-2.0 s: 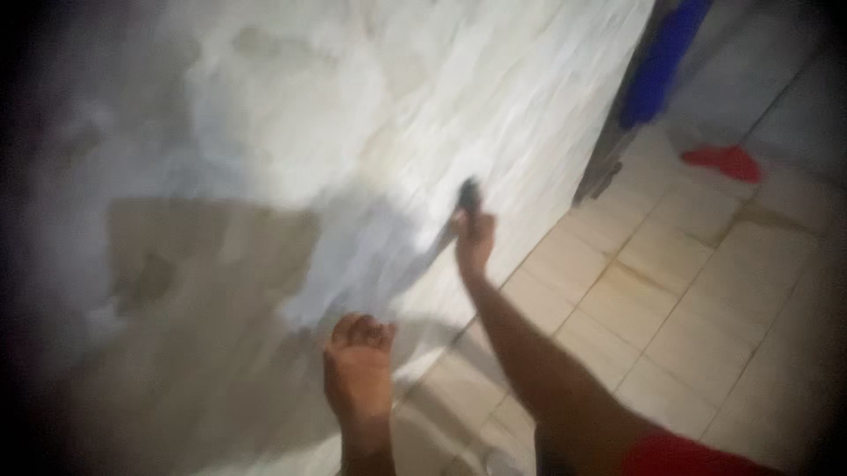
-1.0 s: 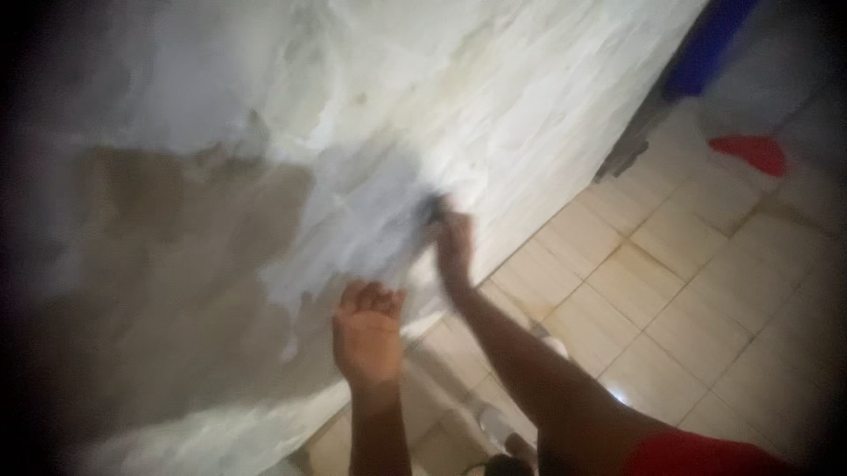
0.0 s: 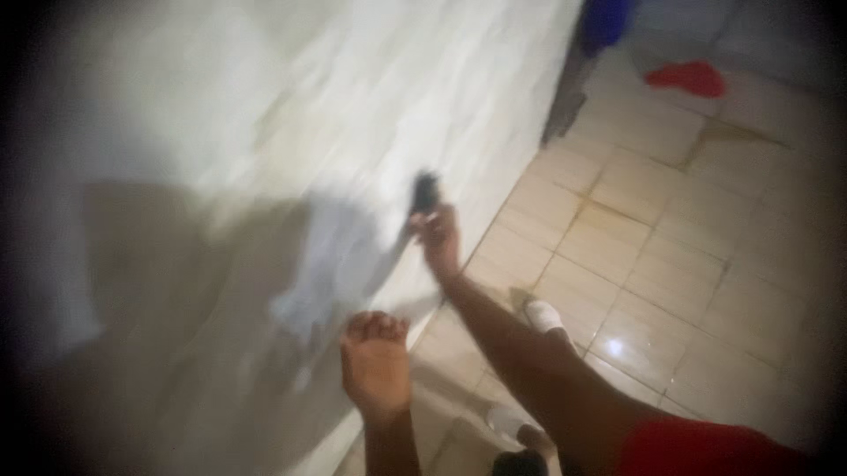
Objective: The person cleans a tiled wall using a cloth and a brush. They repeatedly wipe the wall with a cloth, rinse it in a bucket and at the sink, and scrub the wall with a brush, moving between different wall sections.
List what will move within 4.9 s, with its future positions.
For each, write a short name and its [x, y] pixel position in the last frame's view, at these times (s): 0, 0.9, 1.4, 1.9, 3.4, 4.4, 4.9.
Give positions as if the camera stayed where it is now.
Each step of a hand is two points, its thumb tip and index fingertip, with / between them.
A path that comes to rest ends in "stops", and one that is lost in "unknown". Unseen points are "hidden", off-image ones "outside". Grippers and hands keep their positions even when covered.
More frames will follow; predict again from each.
black scrub brush: [425, 197] [517, 107] outside [515, 124] [365, 394] [445, 464] outside
left hand: [342, 341]/[365, 316] [439, 206]/[464, 193] [442, 206]/[463, 195] [434, 218]/[455, 207] outside outside outside
right hand: [420, 218]/[428, 207] [508, 119]/[520, 109] outside [516, 119]/[513, 119] [374, 392]/[367, 394] [449, 464]/[448, 463] outside

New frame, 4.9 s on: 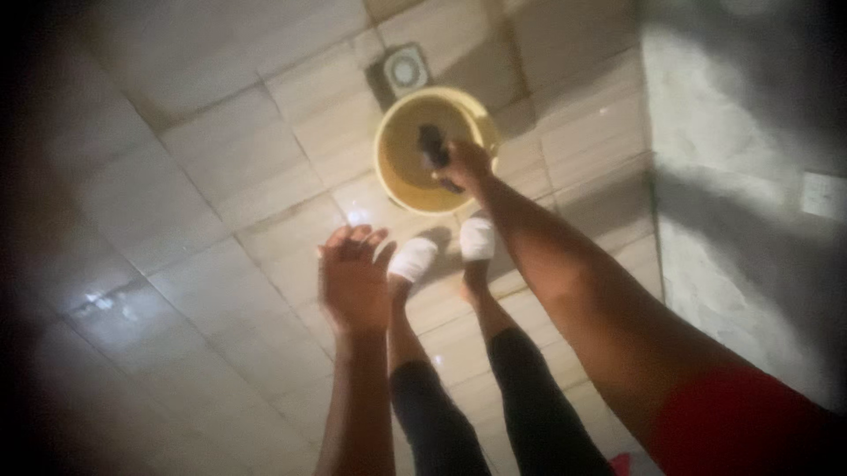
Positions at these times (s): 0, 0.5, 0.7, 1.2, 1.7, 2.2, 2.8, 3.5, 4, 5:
black scrub brush: [438, 156] [435, 120] [433, 139] [437, 177] [516, 233] [746, 395] outside outside outside outside
left hand: [322, 252]/[350, 229] [331, 229]/[354, 213] [335, 237]/[360, 218] [361, 241]/[381, 226] [398, 297]/[423, 280] [671, 315]/[697, 336] outside outside outside outside
right hand: [435, 179]/[446, 154] [434, 135]/[437, 114] [426, 157]/[439, 132] [438, 185]/[437, 166] [504, 243]/[513, 237] [753, 406]/[737, 373] outside outside outside outside

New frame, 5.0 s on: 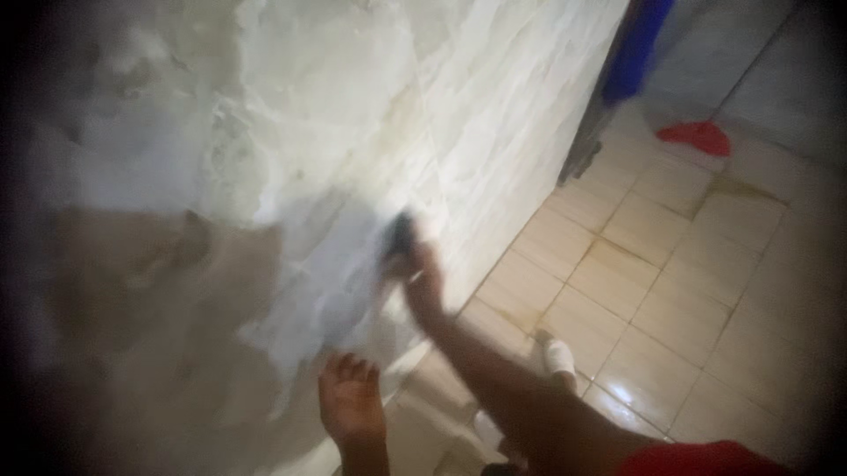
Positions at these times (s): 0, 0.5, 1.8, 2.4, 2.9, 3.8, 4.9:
black scrub brush: [401, 242] [424, 202] [405, 288] [435, 240] [421, 209] [480, 96] [486, 113]
left hand: [322, 372]/[341, 354] [330, 367]/[344, 350] [318, 370]/[334, 353] [348, 351]/[364, 332] [350, 323]/[382, 278] [375, 302]/[402, 263] [395, 219]/[453, 178]
right hand: [418, 248]/[397, 238] [406, 226]/[427, 206] [391, 294]/[416, 276] [430, 250]/[457, 226] [420, 226]/[439, 197] [464, 134]/[474, 130] [487, 126]/[498, 107]

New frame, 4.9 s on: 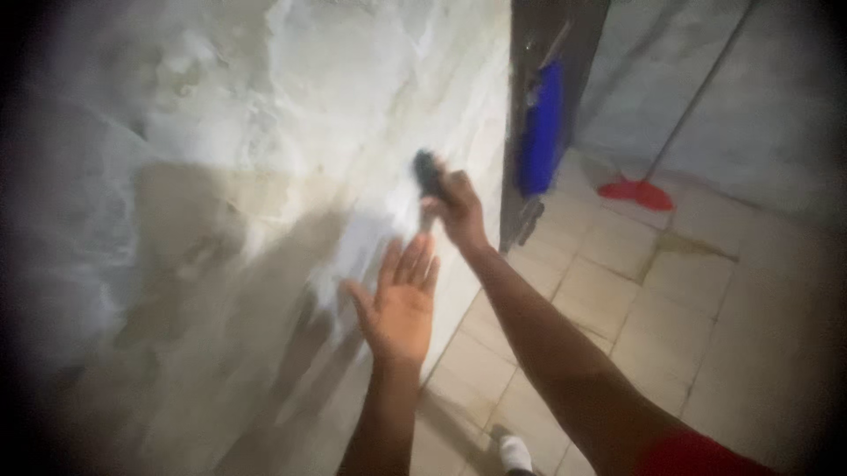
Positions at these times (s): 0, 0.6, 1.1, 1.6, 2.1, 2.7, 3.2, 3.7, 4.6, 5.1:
black scrub brush: [430, 178] [485, 132] [503, 109] [479, 135] [428, 232] [388, 286] [426, 306] outside hidden hidden
left hand: [344, 282]/[398, 240] [354, 269]/[410, 234] [359, 272]/[405, 241] [369, 281]/[407, 258] [384, 273]/[421, 246] [351, 345]/[386, 316] outside/[330, 447] outside outside outside
right hand: [432, 190]/[440, 173] [471, 146]/[489, 134] [497, 100]/[505, 94] [469, 149]/[491, 128] [451, 241]/[443, 236] [388, 302]/[392, 289] [428, 307]/[423, 310] outside [487, 453]/[466, 462] outside/[813, 467]

